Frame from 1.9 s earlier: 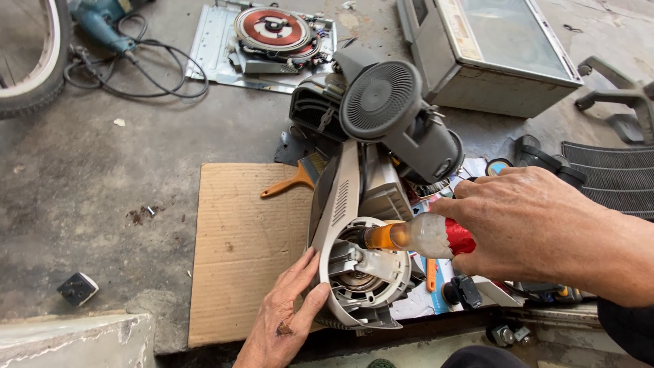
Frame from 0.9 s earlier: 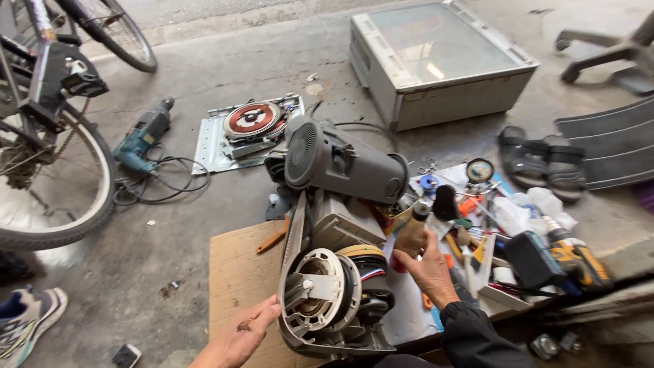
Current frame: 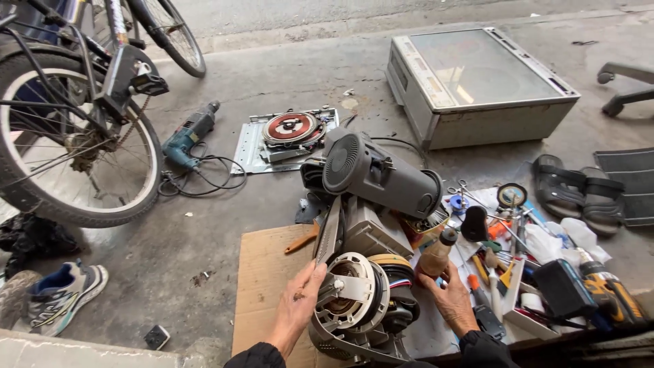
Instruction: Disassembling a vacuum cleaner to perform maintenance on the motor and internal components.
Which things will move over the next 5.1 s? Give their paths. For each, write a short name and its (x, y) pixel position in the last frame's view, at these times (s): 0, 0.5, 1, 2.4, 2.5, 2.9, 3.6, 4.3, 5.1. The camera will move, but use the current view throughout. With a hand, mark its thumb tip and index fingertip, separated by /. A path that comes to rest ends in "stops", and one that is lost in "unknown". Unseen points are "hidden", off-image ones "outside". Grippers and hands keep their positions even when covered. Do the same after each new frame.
beige vacuum cleaner body with cord reel: (361, 274) (358, 279) (348, 269) (333, 278) (325, 285) (326, 291) (337, 276) (325, 290) (312, 298)
black vacuum power cord: hidden hidden hidden hidden (340, 254) (335, 247) (341, 222) (337, 229) (325, 238)
left hand: (324, 269)/(317, 263) (325, 266)/(315, 249) (322, 263)/(315, 252) (304, 307)/(296, 293) (298, 323)/(288, 308) (286, 318)/(264, 301) (336, 236)/(336, 221) (317, 268)/(310, 268) (315, 257)/(310, 259)
right hand: (420, 279)/(438, 259) (427, 309)/(437, 296) (342, 236)/(356, 253) (353, 236)/(351, 247) (349, 234)/(346, 246) (349, 217)/(345, 229) (341, 217)/(340, 228) (339, 207)/(338, 218) (306, 285)/(299, 278)

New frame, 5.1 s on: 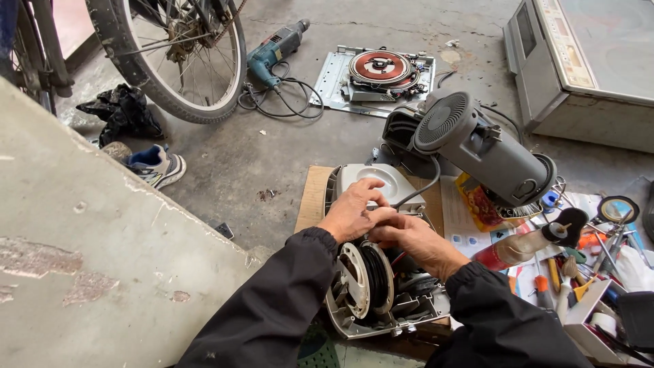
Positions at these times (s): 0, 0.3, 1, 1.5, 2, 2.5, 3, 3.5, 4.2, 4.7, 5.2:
clear oil bottle with red label: (518, 248) (518, 248) (518, 248) (518, 248) (518, 248) (518, 248) (518, 248) (518, 248) (520, 249) (568, 279) (557, 312)
beige vacuum cleaner body with cord reel: (380, 250) (375, 251) (361, 257) (381, 257) (390, 247) (403, 243) (402, 238) (403, 236) (403, 232) (405, 229) (410, 239)
black vacuum power cord: (409, 197) (411, 203) (420, 206) (465, 210) (513, 212) (508, 205) (508, 201) (508, 198) (503, 194) stops
left hand: (394, 213)/(386, 214) (372, 193)/(374, 185) (288, 259)/(288, 255) (349, 293)/(349, 275) (385, 295)/(370, 272) (457, 222)/(452, 209) (433, 215)/(436, 218) (436, 218)/(433, 217) (436, 214)/(432, 212) (444, 221)/(443, 214) (448, 208)/(442, 209)
right hand: (378, 237)/(371, 228) (384, 215)/(378, 223) (418, 196)/(407, 212) (477, 193)/(462, 208) (524, 200)/(506, 211) (520, 188)/(501, 202) (520, 185)/(503, 202) (555, 236)/(534, 237) (499, 254)/(517, 248) (568, 316)/(588, 278) (564, 355)/(584, 301)

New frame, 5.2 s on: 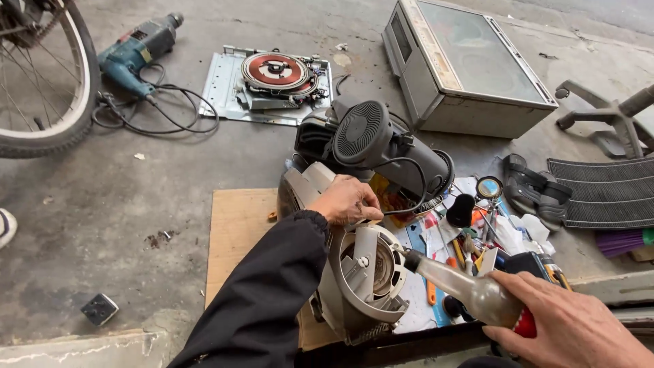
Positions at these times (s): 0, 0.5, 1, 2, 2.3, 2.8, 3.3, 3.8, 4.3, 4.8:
clear oil bottle with red label: (476, 294) (460, 280) (453, 276) (457, 275) (460, 279) (458, 278) (452, 272) (459, 286) (463, 300) (460, 305)
black vacuum power cord: (422, 196) (417, 197) (414, 196) (409, 196) (410, 197) (410, 197) (408, 199) stops
right hand: (489, 332)/(493, 280) (469, 320)/(482, 272) (467, 314)/(482, 264) (482, 307)/(492, 260) (485, 313)/(497, 267) (485, 312)/(494, 266) (471, 304)/(492, 269) (483, 323)/(499, 275) (486, 339)/(507, 300) (484, 351)/(499, 303)

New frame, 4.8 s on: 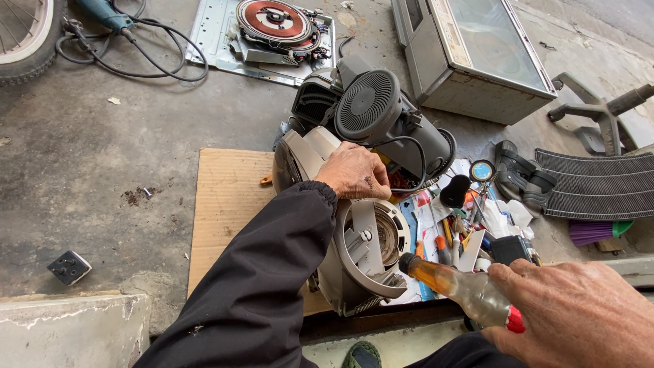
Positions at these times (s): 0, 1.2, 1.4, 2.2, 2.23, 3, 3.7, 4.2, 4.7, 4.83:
clear oil bottle with red label: (467, 289) (479, 291) (484, 292) (493, 272) (492, 271) (497, 264) (504, 280) (485, 245) (465, 238) (463, 237)
left hand: (380, 192)/(381, 192) (378, 196)/(375, 195) (376, 194)/(381, 194) (394, 188)/(391, 189) (394, 188)/(391, 189) (393, 187)/(390, 190) (397, 188)/(393, 189) (394, 187)/(392, 187) stops
right hand: (487, 335)/(507, 291) (491, 329)/(500, 281) (492, 328)/(507, 288) (484, 307)/(509, 289) (483, 305)/(509, 286) (475, 301)/(501, 277) (497, 319)/(520, 300) (467, 290)/(500, 265) (458, 281)/(493, 262) (455, 281)/(492, 262)

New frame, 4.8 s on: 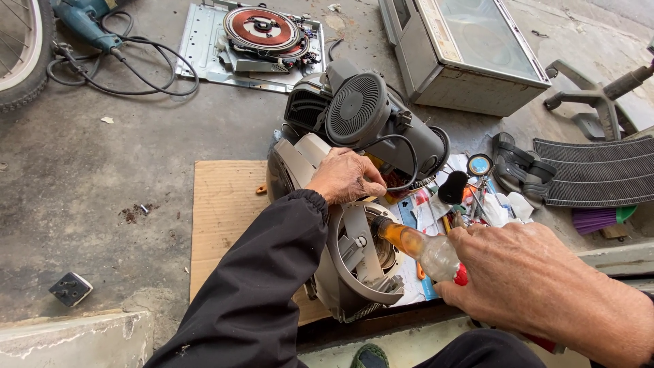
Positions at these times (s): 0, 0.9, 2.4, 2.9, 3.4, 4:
clear oil bottle with red label: (427, 250) (471, 298) (442, 222) (456, 218) stops
beige vacuum cleaner body with cord reel: (337, 229) (337, 230) (351, 224) (346, 225) stops
black vacuum power cord: (416, 175) (413, 178) (427, 172) (428, 173) (425, 171) (435, 169)
left hand: (379, 190)/(379, 192) (377, 192)/(375, 196) (393, 191)/(386, 192) (394, 193)/(389, 193) (394, 190)/(393, 186) (382, 195)/(380, 194)
right hand: (444, 283)/(480, 262) (481, 338)/(496, 305) (420, 232)/(440, 224) (446, 237)/(437, 257) (404, 178)/(402, 195) (435, 161)/(425, 169)

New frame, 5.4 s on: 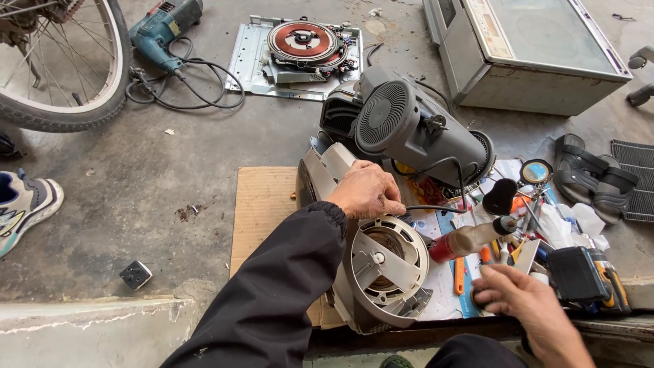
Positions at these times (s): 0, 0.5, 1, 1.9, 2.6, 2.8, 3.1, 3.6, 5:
clear oil bottle with red label: (468, 240) (476, 232) (508, 307) (486, 301) (479, 291) (477, 286) (472, 284) (461, 276) (439, 260)
black vacuum power cord: (463, 208) (464, 211) (452, 217) stops
right hand: (489, 273)/(479, 272) (452, 242)/(467, 232) (523, 346)/(528, 274) (537, 331)/(517, 258) (535, 319)/(521, 249) (531, 316)/(519, 248) (532, 312)/(520, 243) (509, 305)/(515, 233) (506, 288)/(497, 224)

